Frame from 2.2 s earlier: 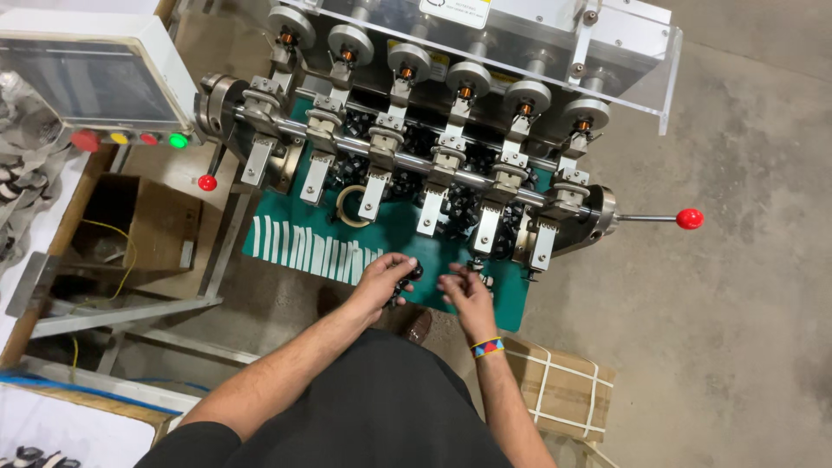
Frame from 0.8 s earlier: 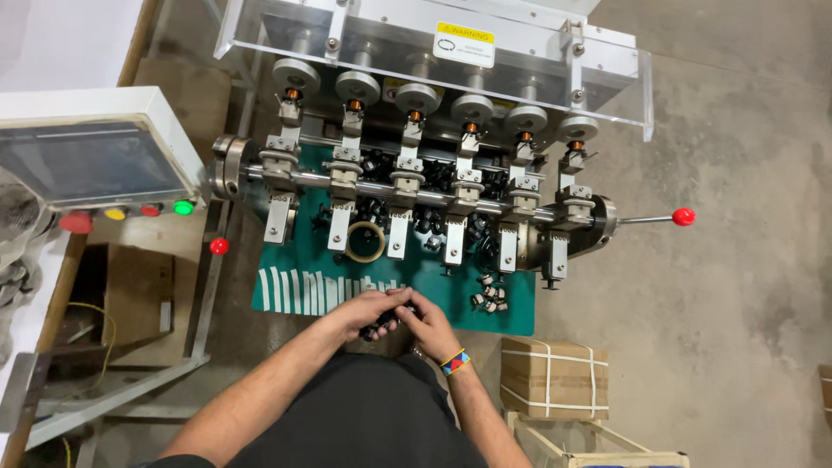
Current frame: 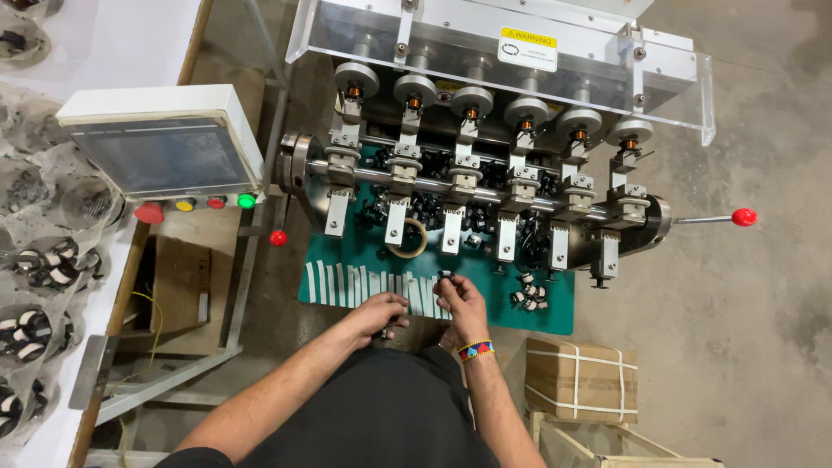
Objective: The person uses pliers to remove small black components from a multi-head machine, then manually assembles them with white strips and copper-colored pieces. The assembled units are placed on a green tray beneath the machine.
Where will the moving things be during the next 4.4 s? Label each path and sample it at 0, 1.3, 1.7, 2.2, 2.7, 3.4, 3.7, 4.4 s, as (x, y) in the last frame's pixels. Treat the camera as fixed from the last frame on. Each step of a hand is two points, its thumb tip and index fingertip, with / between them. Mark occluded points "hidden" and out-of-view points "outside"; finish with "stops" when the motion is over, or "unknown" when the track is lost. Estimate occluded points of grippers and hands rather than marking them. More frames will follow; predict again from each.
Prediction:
black plastic bobbin: (446, 276) (460, 260) stops
black plastic bobbin: hidden (401, 272) (407, 254) stops
black plastic bobbin: hidden hidden (345, 311) (348, 276) (350, 264) (348, 248) stops
left hand: (411, 301)/(415, 301) (365, 273)/(368, 267) (353, 307)/(357, 293) (352, 286)/(345, 265) (339, 289)/(319, 255) (332, 322)/(323, 312) (321, 335)/(310, 325) (316, 359)/(307, 368)
right hand: (445, 278)/(443, 275) (403, 273)/(395, 273) (403, 253)/(399, 254) (400, 254)/(386, 261) (343, 261)/(340, 260) (346, 242)/(337, 244) (345, 240)/(338, 245) (419, 314)/(437, 292)

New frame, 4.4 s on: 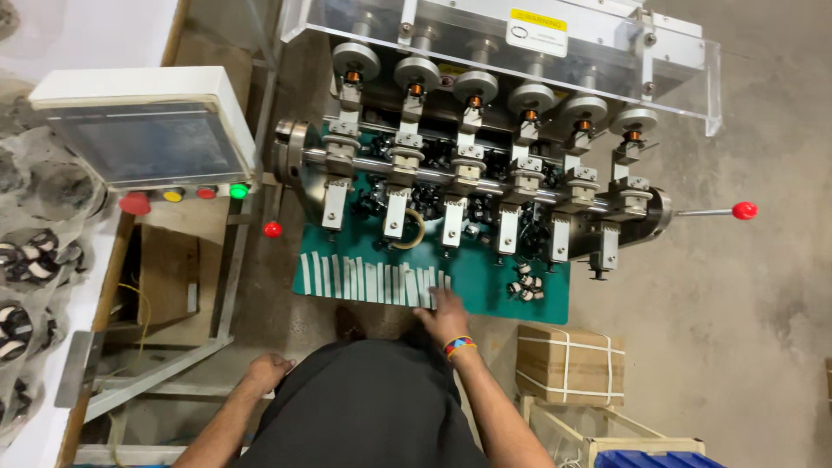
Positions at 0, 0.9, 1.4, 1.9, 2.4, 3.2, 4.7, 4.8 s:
bunch of taped black coils: (525, 283) (514, 282) (510, 286) (490, 281) (470, 268) outside outside outside
left hand: (311, 351)/(303, 359) (364, 357)/(353, 364) (373, 381)/(364, 391) (363, 392)/(353, 399) (344, 399)/(338, 408) (246, 367)/(249, 369) (300, 326)/(300, 329) (314, 326)/(312, 328)
right hand: (415, 305)/(434, 282) (497, 295)/(503, 270) (502, 298)/(497, 276) (481, 292)/(478, 276) (458, 276)/(458, 261) outside (380, 282)/(380, 273) (390, 264)/(386, 250)

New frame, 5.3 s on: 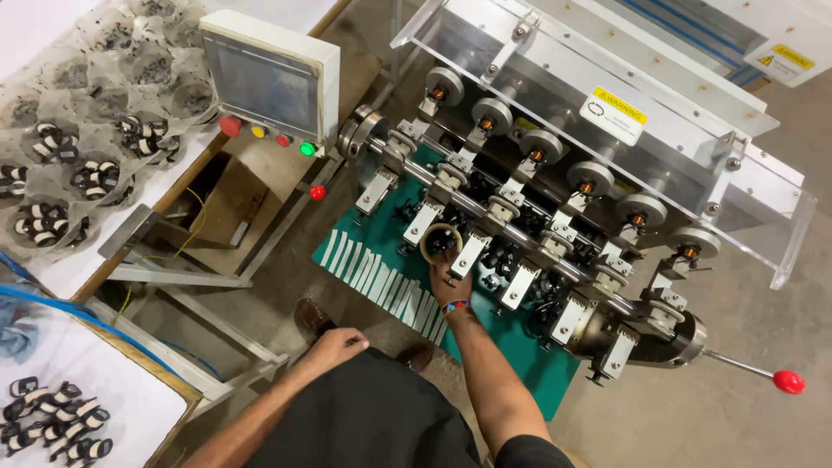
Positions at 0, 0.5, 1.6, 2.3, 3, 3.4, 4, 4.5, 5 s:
roll of masking tape: (441, 243) (454, 317) (453, 347) (470, 408) (469, 402) (447, 402) (452, 399) (461, 394) (453, 401)
white tape strip: hidden hidden hidden (479, 377) (482, 367) (482, 363) (482, 356) stops
white tape strip: hidden hidden hidden hidden hidden hidden (458, 381) (473, 365) (476, 354)
left hand: (376, 339)/(373, 337) (427, 306)/(429, 293) (442, 344)/(452, 317) (491, 361)/(487, 353) (490, 349)/(492, 344) (489, 349)/(492, 339) (465, 379)/(463, 368) (486, 349)/(485, 338) (467, 357)/(471, 328)
right hand: (429, 253)/(430, 247) (443, 342)/(448, 335) (441, 364)/(450, 362) (480, 390)/(461, 400) (485, 376)/(463, 392) (458, 374)/(447, 402) (455, 391)/(443, 392) (477, 372)/(458, 380) (450, 386)/(449, 388)

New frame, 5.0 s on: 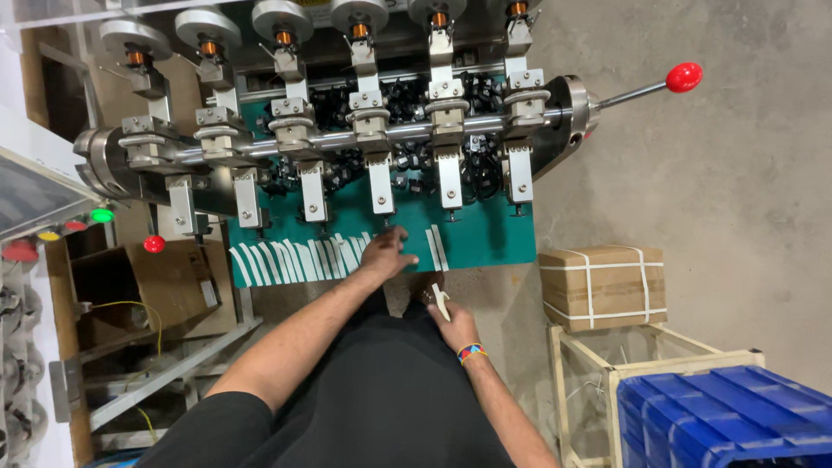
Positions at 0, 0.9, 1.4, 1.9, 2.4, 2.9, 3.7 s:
roll of masking tape: (441, 303) (430, 295) (423, 305) (428, 295) (420, 297) (422, 301) (408, 302)
white tape strip: hidden hidden hidden hidden hidden (412, 269) (409, 252)
left hand: (425, 260)/(413, 232) (428, 245)/(419, 227) (425, 297)/(414, 287) (420, 240)/(415, 231) (413, 281)/(402, 259) (407, 233)/(405, 239) (406, 297)/(398, 278)
right hand: (424, 297)/(430, 296) (421, 268)/(418, 292) (407, 301)/(409, 297) (423, 268)/(416, 287) (400, 296)/(408, 290) (417, 281)/(407, 296) (391, 301)/(398, 297)

